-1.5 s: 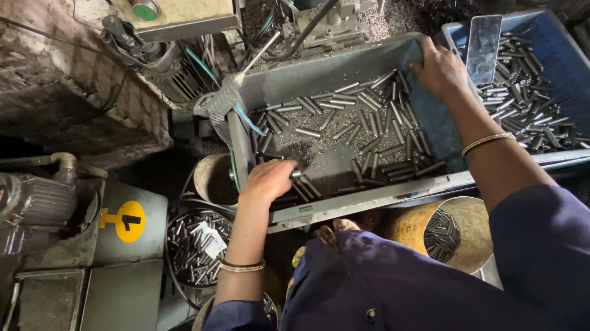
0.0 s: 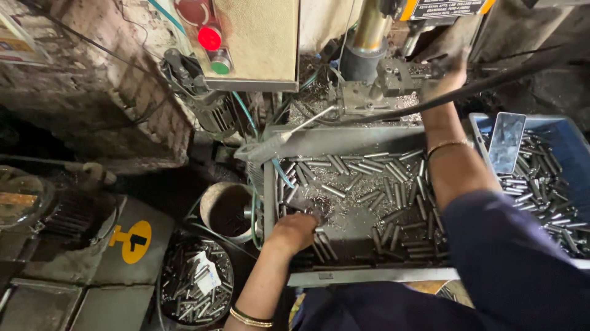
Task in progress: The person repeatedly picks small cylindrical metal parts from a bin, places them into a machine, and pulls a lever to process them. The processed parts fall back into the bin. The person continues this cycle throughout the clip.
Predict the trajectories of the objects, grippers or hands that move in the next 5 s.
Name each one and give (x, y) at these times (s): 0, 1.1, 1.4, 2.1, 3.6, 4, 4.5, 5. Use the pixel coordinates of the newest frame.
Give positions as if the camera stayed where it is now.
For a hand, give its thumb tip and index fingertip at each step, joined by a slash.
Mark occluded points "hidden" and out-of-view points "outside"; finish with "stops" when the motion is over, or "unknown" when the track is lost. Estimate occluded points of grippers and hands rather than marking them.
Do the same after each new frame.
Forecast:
steel vise handle: (441, 63) (431, 74) hidden hidden hidden hidden (427, 75) (430, 66)
handful of steel pins: (316, 227) (318, 228) (315, 227) (321, 214) (338, 198) (339, 191) stops
steel pin: (417, 76) (417, 76) (400, 65) (540, 238) hidden hidden hidden hidden
left hand: (306, 232)/(312, 228) (307, 230)/(315, 225) (303, 233)/(311, 228) (317, 221)/(324, 211) (338, 212)/(336, 199) (332, 218)/(336, 206) (335, 218)/(342, 207) (338, 213)/(345, 207)
right hand: (474, 46)/(457, 52) (443, 42)/(441, 52) (396, 68)/(400, 64) (537, 236)/(535, 234) (403, 75)/(408, 66) (406, 69)/(404, 64) (455, 47)/(437, 58) (458, 45)/(436, 68)

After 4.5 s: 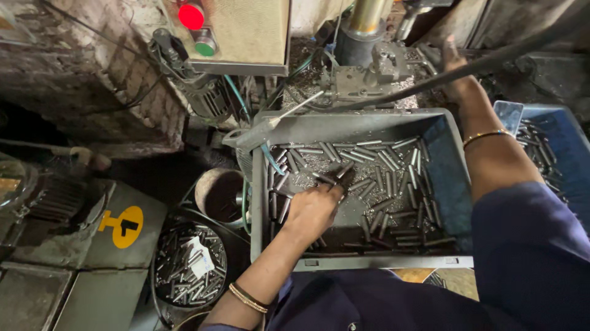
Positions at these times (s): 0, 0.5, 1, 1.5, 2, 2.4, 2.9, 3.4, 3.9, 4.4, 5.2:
steel vise handle: (426, 61) (429, 51) (436, 52) (429, 56) (423, 53) (423, 50) (423, 62) stops
handful of steel pins: (333, 179) (334, 178) (334, 176) (333, 178) (333, 178) (341, 174) (248, 127) (226, 82) (302, 169) (314, 199) (322, 202)
left hand: (327, 206)/(334, 195) (330, 201)/(337, 195) (331, 202)/(337, 195) (333, 202)/(340, 197) (331, 203)/(337, 197) (334, 203)/(343, 191) (253, 127)/(252, 107) (236, 81)/(237, 78) (320, 174)/(323, 164) (302, 221)/(311, 216) (318, 222)/(323, 222)
right hand: (455, 31)/(437, 43) (459, 29)/(435, 53) (492, 34)/(473, 30) (441, 37)/(431, 41) (417, 35)/(455, 35) (410, 44)/(454, 28) (422, 138)/(440, 99) (424, 132)/(441, 102) (427, 129)/(442, 102) (431, 126)/(443, 101) (432, 125)/(443, 102)

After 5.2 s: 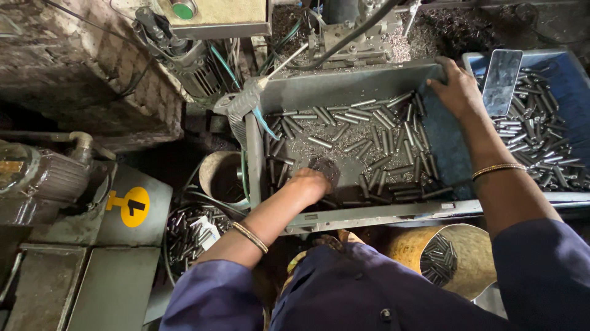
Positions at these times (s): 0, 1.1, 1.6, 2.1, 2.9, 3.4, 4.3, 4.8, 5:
steel vise handle: (411, 19) (417, 7) (418, 5) (422, 5) (417, 9) (417, 7) (416, 2) stops
handful of steel pins: (323, 172) (340, 170) (336, 162) (339, 162) (338, 162) (337, 158) (347, 153) (340, 155) (340, 155)
steel pin: (396, 13) (396, 13) (396, 13) (396, 13) (396, 13) (398, 8) (539, 189) hidden hidden
steel pin: hidden hidden hidden hidden hidden hidden (350, 154) (359, 136) (407, 36)
left hand: (321, 192)/(325, 192) (334, 179)/(332, 177) (331, 174)/(331, 171) (332, 174)/(333, 174) (333, 175)/(333, 171) (332, 166)/(332, 166) (347, 162)/(347, 148) (347, 163)/(348, 152) (339, 167)/(342, 150)
right hand: (428, 83)/(438, 57) (423, 1)/outside outside outside outside outside (536, 197)/(544, 188) (365, 137)/(365, 117) (402, 33)/(416, 16)

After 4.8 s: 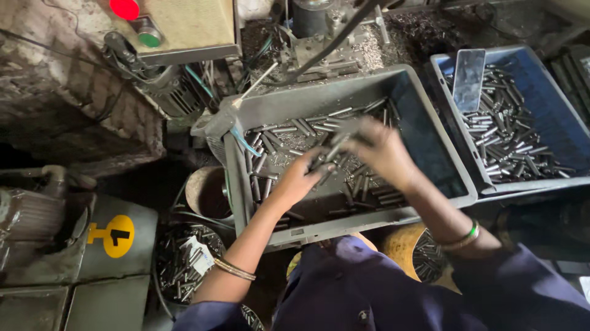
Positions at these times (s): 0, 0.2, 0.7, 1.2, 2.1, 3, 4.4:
steel vise handle: (382, 25) (382, 25) (382, 25) (382, 25) (388, 16) (380, 17) (380, 6)
steel pin: (339, 143) (376, 44) (358, 15) (355, 24) (369, 25) stops
left hand: (330, 171)/(330, 160) (323, 175)/(324, 158) (321, 191)/(328, 177) (331, 190)/(329, 183) (326, 192)/(328, 183) (317, 189)/(335, 175) (329, 182)/(336, 159)
right hand: (345, 145)/(342, 125) (371, 42)/(382, 25) (362, 16)/outside (353, 26)/(358, 21) outside outside (369, 17)/(369, 6)

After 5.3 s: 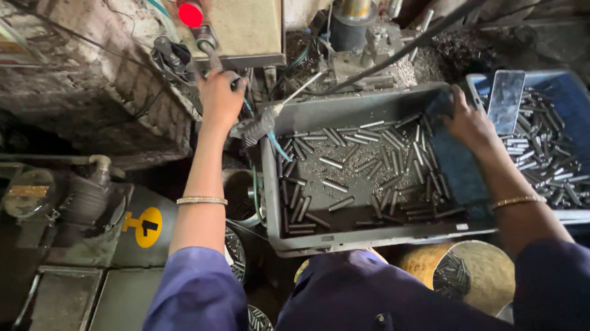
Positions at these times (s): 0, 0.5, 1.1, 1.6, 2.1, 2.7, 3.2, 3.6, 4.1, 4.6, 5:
steel vise handle: (420, 34) (420, 34) (420, 34) (420, 34) (420, 34) (420, 34) (418, 26) (416, 32) (421, 26) (424, 21) (424, 21)
handful of steel pins: (236, 85) (283, 129) (304, 170) (297, 168) (286, 177) (297, 187) (313, 191) (322, 185) (330, 172) (329, 172) (324, 173)
steel pin: (404, 40) (404, 40) (404, 40) (404, 40) (404, 40) (404, 40) (404, 40) (404, 40) (404, 40) (390, 36) (451, 70)
left hand: (244, 80)/(237, 81) (291, 130)/(289, 120) (307, 171)/(306, 161) (300, 168)/(297, 162) (286, 187)/(286, 188) (303, 208)/(300, 198) (313, 200)/(313, 200) (316, 200)/(319, 198) (322, 191)/(331, 184) (323, 191)/(327, 185) (321, 187)/(323, 178)
right hand: (439, 118)/(458, 84) (435, 113)/(453, 81) (431, 110)/(450, 81) (430, 109)/(450, 79) (429, 112)/(448, 81) (431, 115)/(449, 86) outside/(422, 3) (455, 18)/(443, 35) (449, 21)/(433, 34) (382, 38)/(387, 34) (454, 66)/(451, 61)

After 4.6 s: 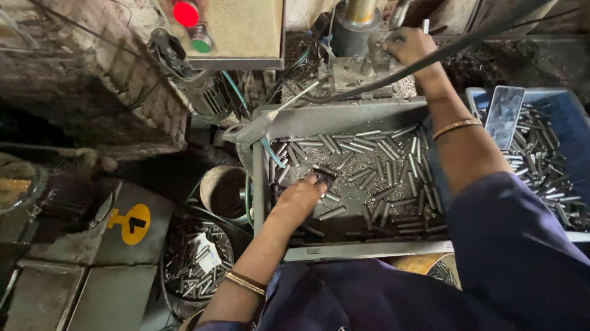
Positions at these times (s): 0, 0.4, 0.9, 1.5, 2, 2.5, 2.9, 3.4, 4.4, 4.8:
steel vise handle: (426, 30) (426, 30) (426, 30) (426, 30) (426, 30) (426, 30) (422, 47) (423, 41) (422, 47) (423, 48)
handful of steel pins: (323, 177) (318, 178) (333, 178) (343, 175) (332, 179) (335, 178) stops
steel pin: (393, 43) (451, 83) hidden hidden hidden hidden hidden hidden hidden hidden
steel pin: hidden hidden (339, 174) (365, 156) (396, 44) (394, 46) (405, 49) stops
left hand: (316, 195)/(320, 190) (314, 192)/(317, 183) (331, 172)/(334, 168) (336, 171)/(343, 164) (322, 201)/(331, 192) (324, 205)/(335, 197) (322, 207)/(337, 198) (324, 204)/(336, 196) (327, 201)/(337, 192) (325, 199)/(337, 190)
right hand: (385, 45)/(390, 41) (454, 79)/(451, 74) (540, 253)/(541, 246) (377, 161)/(370, 145) (399, 52)/(405, 41) (406, 43)/(401, 36) (457, 28)/(430, 40) (468, 12)/(444, 12) (502, 23)/(521, 9) (440, 16)/(425, 28)

